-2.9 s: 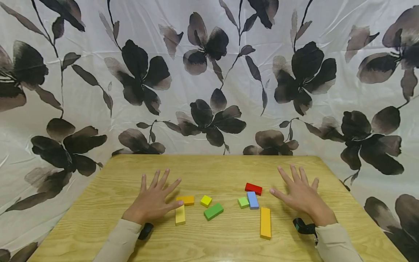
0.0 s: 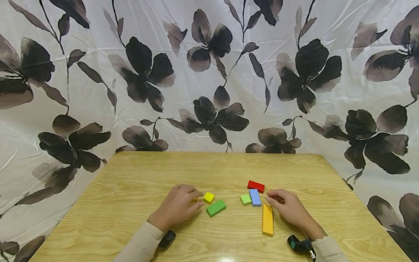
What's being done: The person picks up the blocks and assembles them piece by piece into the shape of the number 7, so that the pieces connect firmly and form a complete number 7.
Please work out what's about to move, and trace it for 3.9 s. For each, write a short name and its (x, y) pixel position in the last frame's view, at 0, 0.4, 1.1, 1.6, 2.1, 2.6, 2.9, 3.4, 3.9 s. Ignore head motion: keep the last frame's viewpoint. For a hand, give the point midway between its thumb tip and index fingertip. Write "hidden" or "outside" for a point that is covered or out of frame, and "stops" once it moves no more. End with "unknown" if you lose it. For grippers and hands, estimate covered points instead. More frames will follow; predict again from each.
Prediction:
left hand: (197, 198) (202, 201) (208, 205) (208, 206) (208, 209) stops
right hand: (259, 195) (258, 198) (258, 201) (258, 202) stops

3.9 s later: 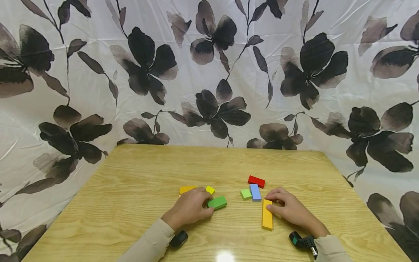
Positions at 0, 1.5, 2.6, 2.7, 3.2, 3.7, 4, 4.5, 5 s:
green rectangular block: (217, 203) (217, 200) (216, 201) (216, 202) (215, 203) (218, 208) (220, 210) (221, 213) (221, 214)
left hand: (207, 204) (210, 197) (210, 196) (211, 196) (211, 198) (214, 202) (215, 203) (216, 205) (216, 208)

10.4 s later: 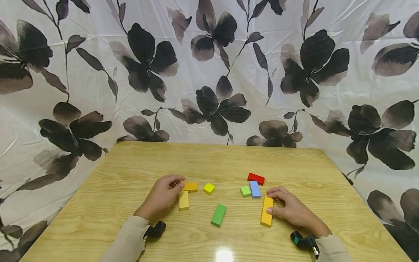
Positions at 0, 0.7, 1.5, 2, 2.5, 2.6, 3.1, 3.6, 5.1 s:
long orange-yellow block: (267, 212) (267, 212) (267, 212) (267, 209) (267, 206) (267, 206) (267, 205) (267, 204) (259, 191)
right hand: (258, 202) (258, 201) (257, 203) (258, 200) (259, 197) (259, 197) (259, 195) (259, 194) (252, 180)

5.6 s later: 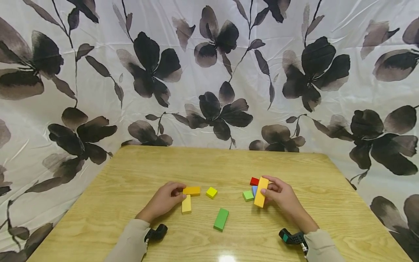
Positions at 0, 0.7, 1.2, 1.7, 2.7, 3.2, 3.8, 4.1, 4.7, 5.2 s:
long orange-yellow block: (261, 192) (258, 190) (254, 188) (252, 188) (244, 187) (240, 188) (234, 190) (233, 191) (231, 193) (229, 194)
right hand: (255, 182) (251, 179) (248, 179) (246, 178) (238, 177) (234, 178) (229, 180) (227, 181) (224, 183) (223, 184)

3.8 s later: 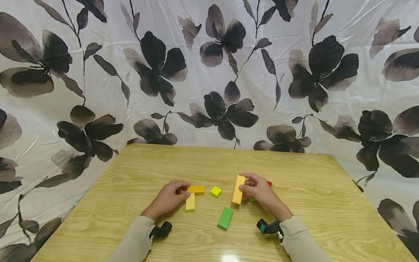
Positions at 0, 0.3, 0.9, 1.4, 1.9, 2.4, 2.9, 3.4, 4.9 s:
long orange-yellow block: (238, 189) (237, 191) (235, 192) (234, 193) (233, 195) stops
right hand: (233, 180) (231, 181) (229, 182) (227, 184) (227, 185) stops

